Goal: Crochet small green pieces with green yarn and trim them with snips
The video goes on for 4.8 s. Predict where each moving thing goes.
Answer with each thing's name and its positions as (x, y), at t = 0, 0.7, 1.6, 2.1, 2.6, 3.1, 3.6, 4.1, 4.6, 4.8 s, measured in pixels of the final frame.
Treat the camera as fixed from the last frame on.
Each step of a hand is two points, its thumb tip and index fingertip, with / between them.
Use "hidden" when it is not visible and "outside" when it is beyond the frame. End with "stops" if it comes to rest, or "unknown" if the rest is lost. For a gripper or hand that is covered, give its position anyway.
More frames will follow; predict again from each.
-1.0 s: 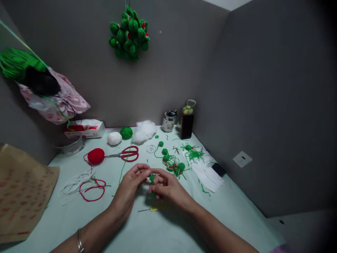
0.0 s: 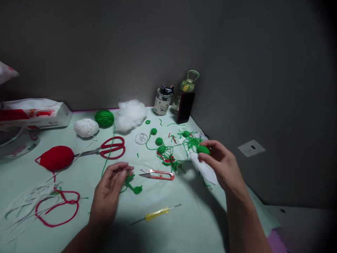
small green crochet strip with yarn tail: (134, 187) (125, 186) (138, 214) stops
green crocheted oval ball: (203, 150) (179, 162) stops
length of green yarn: (106, 162) (106, 162) (115, 224) (83, 238) (83, 238) (83, 238) (83, 238) (83, 238) (83, 238) (87, 203)
left hand: (127, 169)/(126, 165) (118, 163)/(133, 166) (94, 219)/(61, 241) outside/(3, 208) unknown
right hand: (198, 152)/(199, 147) (165, 185)/(163, 183) (171, 163)/(172, 168) (180, 163)/(178, 167) outside/(121, 226) unknown

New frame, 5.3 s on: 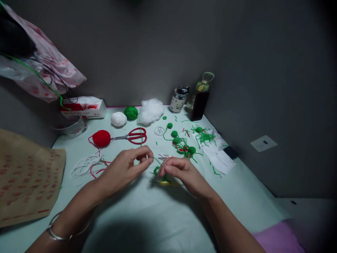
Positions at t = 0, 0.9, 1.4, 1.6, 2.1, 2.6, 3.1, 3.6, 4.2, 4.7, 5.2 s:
length of green yarn: (155, 160) (160, 152) (160, 149) (164, 151) (152, 151) (165, 160) (167, 160) (167, 160) (167, 159) (167, 160) (169, 158)
left hand: (152, 159)/(152, 166) (160, 152)/(166, 149) (153, 147)/(162, 154) (159, 154)/(167, 158) (158, 153)/(164, 159) (166, 167)/(178, 152) (167, 168)/(178, 154) (167, 168)/(178, 154) (163, 166)/(176, 153) (161, 166)/(177, 154) (159, 165)/(175, 155)
right hand: (164, 167)/(161, 176) (164, 167)/(159, 175) (178, 150)/(175, 151) (170, 159)/(168, 161) (168, 164)/(168, 168) (171, 165)/(166, 168) (172, 165)/(170, 171) (172, 164)/(169, 173) (171, 163)/(167, 168) stops

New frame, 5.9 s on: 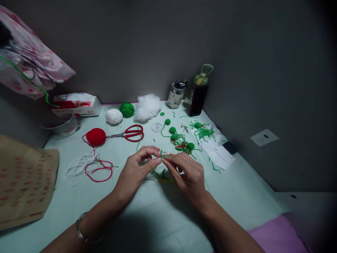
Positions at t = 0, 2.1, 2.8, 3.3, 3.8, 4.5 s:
red-orange thread snips: (168, 154) (165, 156) (125, 123) (148, 173) stops
length of green yarn: (162, 157) hidden hidden (135, 185) (173, 156) (204, 169)
right hand: (166, 162)/(164, 165) (171, 157)/(171, 159) (124, 128)/(125, 123) (158, 155)/(149, 145) (191, 140)/(190, 143) (226, 134)/(223, 128)

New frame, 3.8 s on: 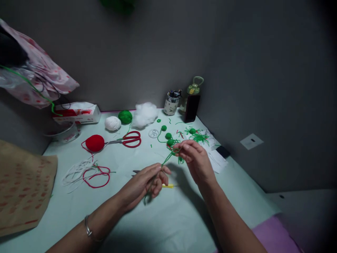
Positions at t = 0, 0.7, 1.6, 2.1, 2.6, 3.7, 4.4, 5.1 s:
flat green crochet piece with red lining: hidden hidden (162, 165) (135, 149) (139, 151) (141, 153) (147, 155) (144, 157)
length of green yarn: (167, 159) (196, 171) (179, 182) (172, 162) (149, 159) (153, 164) stops
left hand: (162, 164)/(170, 173) (173, 182)/(175, 182) (162, 168)/(159, 163) (134, 143)/(134, 142) (144, 152)/(142, 151) (144, 153)/(136, 154) (142, 156)/(145, 159) (145, 160)/(152, 152)
right hand: (183, 144)/(182, 146) (214, 138)/(212, 133) (168, 159)/(166, 164) (163, 144)/(160, 148) (154, 145)/(144, 142) (145, 153)/(143, 151) (148, 153)/(151, 157) (146, 156)/(145, 158)

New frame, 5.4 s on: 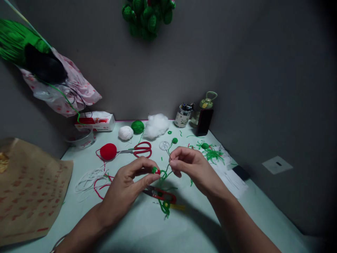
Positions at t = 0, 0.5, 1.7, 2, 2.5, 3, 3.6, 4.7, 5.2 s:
flat green crochet piece with red lining: (155, 171) (158, 174) (159, 176) (161, 181) (160, 179) (159, 177) (153, 173) (138, 159) (139, 159)
metal yarn needle: (168, 153) hidden (169, 174) (168, 179) (168, 178) (166, 174) hidden hidden hidden
length of green yarn: (167, 174) hidden (174, 182) (173, 186) (174, 184) (170, 184) hidden hidden hidden
left hand: (159, 174)/(159, 173) (161, 176)/(158, 173) (162, 177)/(166, 179) (165, 181)/(168, 183) (166, 182)/(168, 182) (165, 179)/(164, 179) (161, 171)/(159, 175) (142, 158)/(141, 158) (143, 159)/(141, 158)
right hand: (166, 164)/(168, 163) (161, 176)/(161, 176) (181, 165)/(171, 172) (176, 173)/(169, 178) (177, 171)/(170, 176) (169, 171)/(167, 170) (165, 179)/(158, 173) unknown

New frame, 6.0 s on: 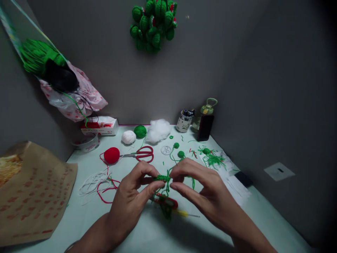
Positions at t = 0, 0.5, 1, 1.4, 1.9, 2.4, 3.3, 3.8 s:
flat green crochet piece with red lining: (163, 179) (162, 182) (167, 181) (164, 182) (163, 183) (164, 185) (164, 187) (165, 190)
metal yarn needle: hidden hidden hidden hidden (175, 179) (174, 183) (174, 181) (174, 190)
length of green yarn: (168, 188) (165, 192) (169, 192) (167, 170) (176, 185) (175, 186) (175, 187) (178, 177)
left hand: (161, 180)/(158, 181) (163, 184)/(165, 182) (161, 183)/(167, 184) (165, 184)/(167, 181) (165, 185)/(169, 185) (165, 187)/(171, 190) (167, 190)/(171, 189) (169, 193)/(173, 192)
right hand: (171, 184)/(171, 183) (171, 188)/(164, 185) (170, 191)/(170, 181) (170, 186)/(168, 186) (185, 172)/(178, 176) (187, 171)/(176, 179) (186, 176)/(177, 181) (185, 181)/(176, 187)

